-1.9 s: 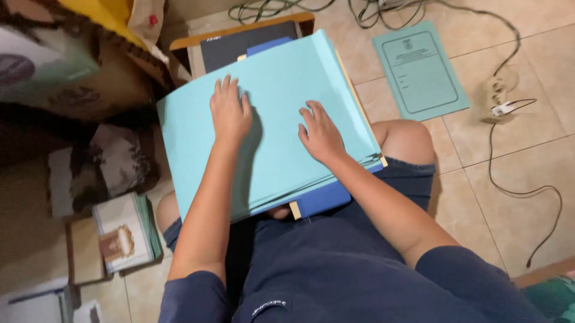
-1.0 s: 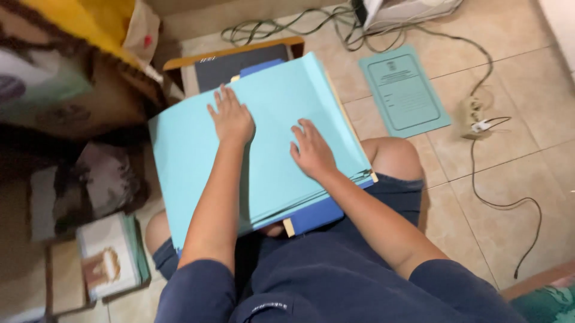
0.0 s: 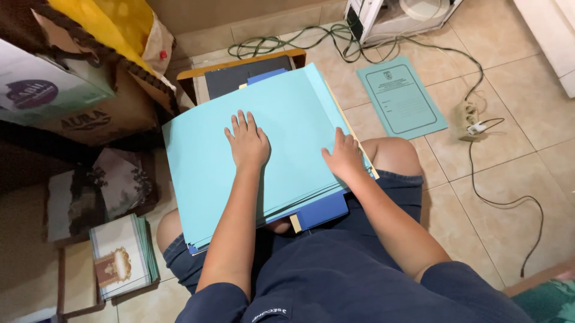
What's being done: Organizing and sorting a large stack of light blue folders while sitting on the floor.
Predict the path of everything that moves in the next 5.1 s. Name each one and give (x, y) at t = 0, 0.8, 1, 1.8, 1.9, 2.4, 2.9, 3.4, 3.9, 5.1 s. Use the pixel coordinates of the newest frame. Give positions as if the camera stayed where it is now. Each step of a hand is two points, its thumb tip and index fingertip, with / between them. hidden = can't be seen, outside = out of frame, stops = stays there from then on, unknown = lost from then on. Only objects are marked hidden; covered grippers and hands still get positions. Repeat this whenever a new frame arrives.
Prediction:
left hand: (259, 130)/(250, 116) (271, 132)/(252, 116) (274, 133)/(254, 117) (275, 130)/(253, 115) (275, 130)/(254, 116) (275, 130)/(254, 117) (263, 132)/(250, 117) (260, 131)/(244, 118) (241, 128)/(235, 117) (235, 131)/(231, 118)
right hand: (323, 151)/(339, 131) (333, 140)/(328, 131) (306, 134)/(316, 114) (281, 86)/(292, 68) (286, 92)/(294, 72) (297, 183)/(296, 156) (284, 102)/(295, 84) (302, 156)/(314, 132) (245, 135)/(238, 114) (253, 123)/(252, 102)

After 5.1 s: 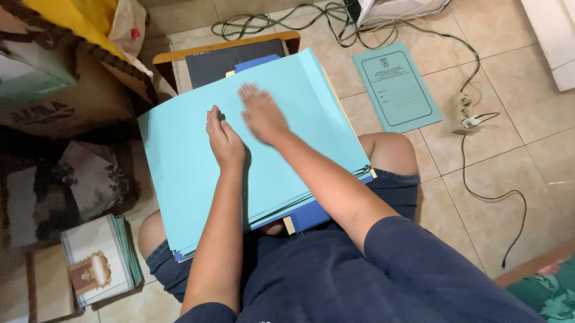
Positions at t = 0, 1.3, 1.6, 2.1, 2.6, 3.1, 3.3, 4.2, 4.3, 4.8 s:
left hand: (223, 123)/(217, 108) (241, 125)/(234, 113) (257, 130)/(241, 112) (255, 106)/(237, 89) (297, 275)/(271, 268) (254, 110)/(244, 98) (255, 105)/(241, 87) (258, 109)/(240, 93) stops
right hand: (242, 113)/(240, 90) (294, 116)/(307, 95) (289, 116)/(303, 95) (292, 116)/(307, 94) (288, 116)/(304, 93) (290, 111)/(305, 90) (290, 109)/(305, 89) (317, 147)/(326, 122) (311, 136)/(319, 111) (308, 129)/(316, 105)

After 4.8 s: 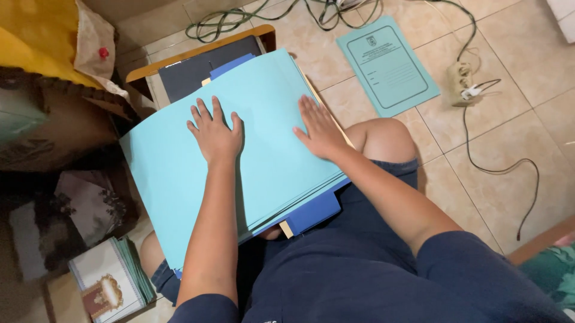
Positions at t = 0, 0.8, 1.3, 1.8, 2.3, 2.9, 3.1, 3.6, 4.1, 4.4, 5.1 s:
light blue paper folder: (238, 156) (243, 154) (236, 150) (239, 143) (236, 142) (238, 142) (238, 141) (238, 142) (244, 148) (183, 184) (183, 184)
light blue paper folder with printed cover: (387, 66) (387, 66) (387, 66) (383, 70) (385, 72) (386, 73) (387, 72) (380, 74) (356, 50) (296, 105) (295, 118)
right hand: (294, 129)/(300, 102) (270, 100)/(281, 75) (322, 161)/(321, 130) (382, 92)/(385, 85) (370, 104)/(381, 94) (374, 104)/(380, 98) (373, 103)/(380, 97) (378, 94)/(376, 94) (370, 91)/(362, 77) (297, 164)/(297, 156) (354, 127)/(350, 119)

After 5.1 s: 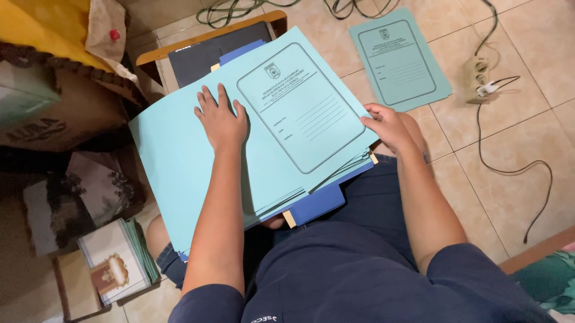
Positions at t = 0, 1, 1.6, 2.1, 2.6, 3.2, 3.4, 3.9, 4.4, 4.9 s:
light blue paper folder with printed cover: (301, 108) (299, 111) (277, 111) (277, 116) (271, 118) (271, 117) (274, 115) (263, 108) (235, 144) (250, 139)
left hand: (236, 102)/(221, 87) (236, 103)/(221, 88) (228, 123)/(222, 106) (240, 122)/(226, 107) (242, 123)/(226, 107) (249, 124)/(233, 107) (249, 122)/(234, 106) (240, 123)/(231, 105) (102, 171)/(138, 134) (181, 156)/(155, 135)
right hand: (360, 120)/(357, 112) (356, 121)/(355, 106) (333, 125)/(332, 102) (337, 127)/(336, 104) (334, 128)/(334, 108) (328, 130)/(328, 106) (325, 131)/(322, 112) (286, 128)/(283, 111) (257, 158)/(246, 135) (263, 136)/(257, 122)

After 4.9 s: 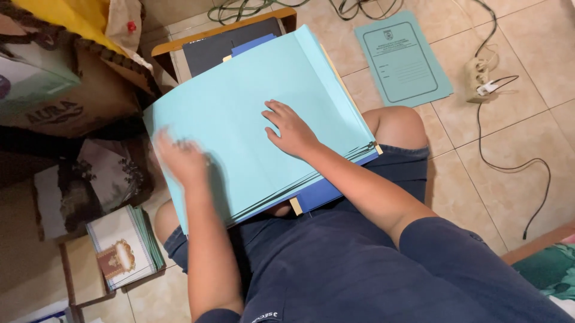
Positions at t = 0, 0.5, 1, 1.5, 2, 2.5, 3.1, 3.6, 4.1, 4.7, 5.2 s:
light blue paper folder with printed cover: (257, 128) (258, 128) (262, 129) (253, 130) (253, 134) (249, 133) (249, 134) (247, 134) (250, 138) (251, 128) (253, 135)
left hand: (187, 146)/(163, 124) (256, 113)/(245, 97) (257, 112)/(245, 96) (264, 115)/(246, 98) (276, 115)/(249, 96) (275, 116)/(243, 95) (275, 117)/(245, 95) (272, 118)/(243, 97) (275, 118)/(249, 99) (275, 148)/(263, 127) (228, 86)/(210, 73)
right hand: (268, 129)/(263, 115) (311, 118)/(309, 101) (326, 129)/(339, 104) (340, 122)/(336, 113) (313, 109)/(317, 85) (293, 80)/(296, 54) (324, 144)/(325, 115) (288, 69)/(290, 45) (310, 152)/(319, 121) (260, 89)/(265, 66) (260, 95)/(267, 69)

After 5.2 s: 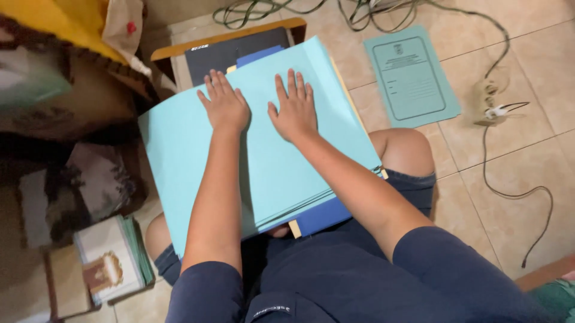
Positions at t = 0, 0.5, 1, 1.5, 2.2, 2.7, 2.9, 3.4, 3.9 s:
left hand: (237, 91)/(220, 75) (253, 117)/(242, 97) (258, 119)/(244, 99) stops
right hand: (270, 103)/(279, 78) (275, 105)/(284, 81) (298, 103)/(311, 80) (315, 137)/(319, 109) (291, 74)/(299, 50) (298, 157)/(310, 123) (280, 97)/(297, 70) (295, 107)/(312, 83) (274, 125)/(275, 100)

